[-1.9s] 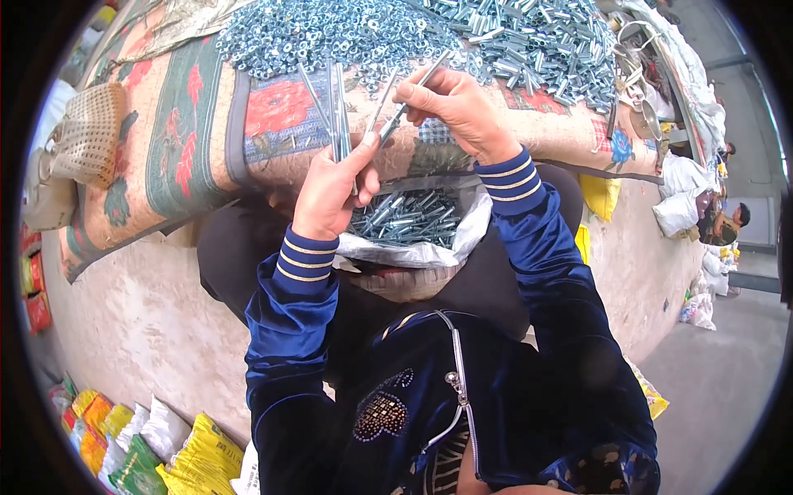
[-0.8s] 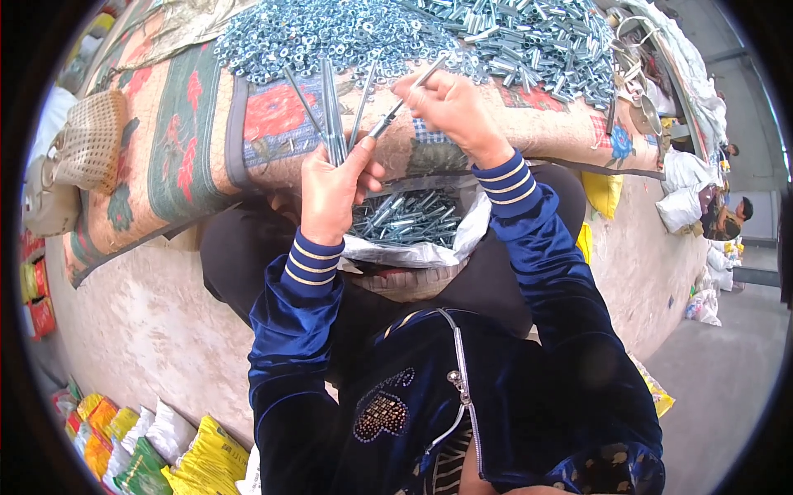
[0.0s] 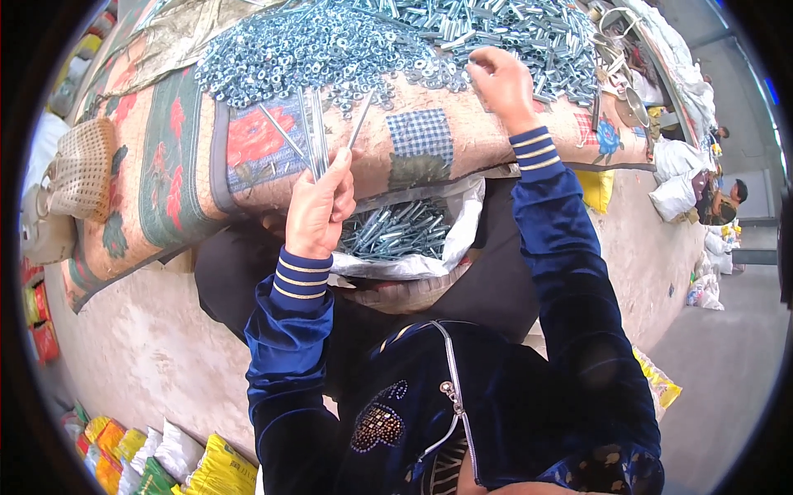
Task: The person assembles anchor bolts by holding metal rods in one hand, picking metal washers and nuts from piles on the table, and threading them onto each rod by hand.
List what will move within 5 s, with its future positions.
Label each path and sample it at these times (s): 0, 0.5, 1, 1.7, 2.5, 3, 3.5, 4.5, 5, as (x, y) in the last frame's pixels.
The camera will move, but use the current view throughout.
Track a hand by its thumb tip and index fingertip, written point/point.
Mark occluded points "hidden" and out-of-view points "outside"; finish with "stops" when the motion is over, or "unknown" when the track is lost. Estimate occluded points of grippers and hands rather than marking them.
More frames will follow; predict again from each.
bunch of metal rods: (315, 139) (328, 141) (292, 142) (283, 143) (273, 146) (288, 142) (299, 137) (320, 140) (326, 140)
metal anchor bolt rod: (357, 129) (376, 141) (339, 137) (330, 139) (318, 139) (338, 137) (353, 138) (377, 129) (378, 127)
metal sleeve: hidden (390, 119) (326, 180) (320, 179) (312, 177) (327, 167) (338, 170) (362, 146) (365, 144)
small metal washer: hidden hidden hidden hidden (340, 96) (334, 146) (345, 153) (372, 135) (374, 131)
left hand: (349, 156)/(355, 158) (358, 159)/(368, 164) (329, 154)/(336, 155) (319, 153)/(321, 154) (311, 150)/(315, 149) (326, 153)/(324, 153) (326, 142)/(342, 141) (356, 160)/(358, 164) (358, 162)/(359, 165)
right hand: (470, 68)/(471, 59) (400, 112)/(393, 111) (436, 82)/(437, 77) (395, 90)/(397, 82) (350, 92)/(353, 82) (373, 86)/(370, 80) (351, 141)/(347, 137) (386, 101)/(380, 103) (392, 95)/(385, 96)

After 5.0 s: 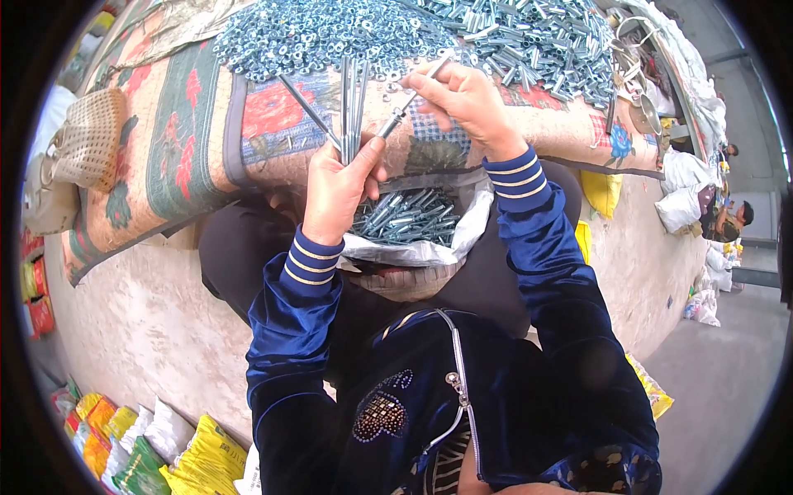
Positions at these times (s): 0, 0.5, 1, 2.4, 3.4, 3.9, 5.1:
bunch of metal rods: (349, 118) (341, 110) (369, 129) (327, 114) (351, 119) (331, 116) (373, 122)
metal anchor bolt rod: hidden (354, 106) (393, 120) (349, 121) (376, 125) (355, 122) (412, 112)
metal sleeve: hidden hidden (454, 64) (338, 161) (354, 164) (343, 160) (401, 127)
small metal washer: hidden hidden hidden hidden (399, 81) (355, 122) (413, 109)
left hand: (380, 141)/(381, 145) (357, 134)/(368, 138) (384, 150)/(393, 150) (343, 129)/(351, 130) (368, 136)/(373, 139) (350, 130)/(355, 129) (379, 140)/(397, 143)
right hand: (420, 79)/(411, 80) (465, 96)/(477, 90) (460, 67)/(456, 52) (415, 87)/(423, 83) (402, 91)/(400, 79) (399, 82)/(397, 75) (427, 73)/(414, 90)

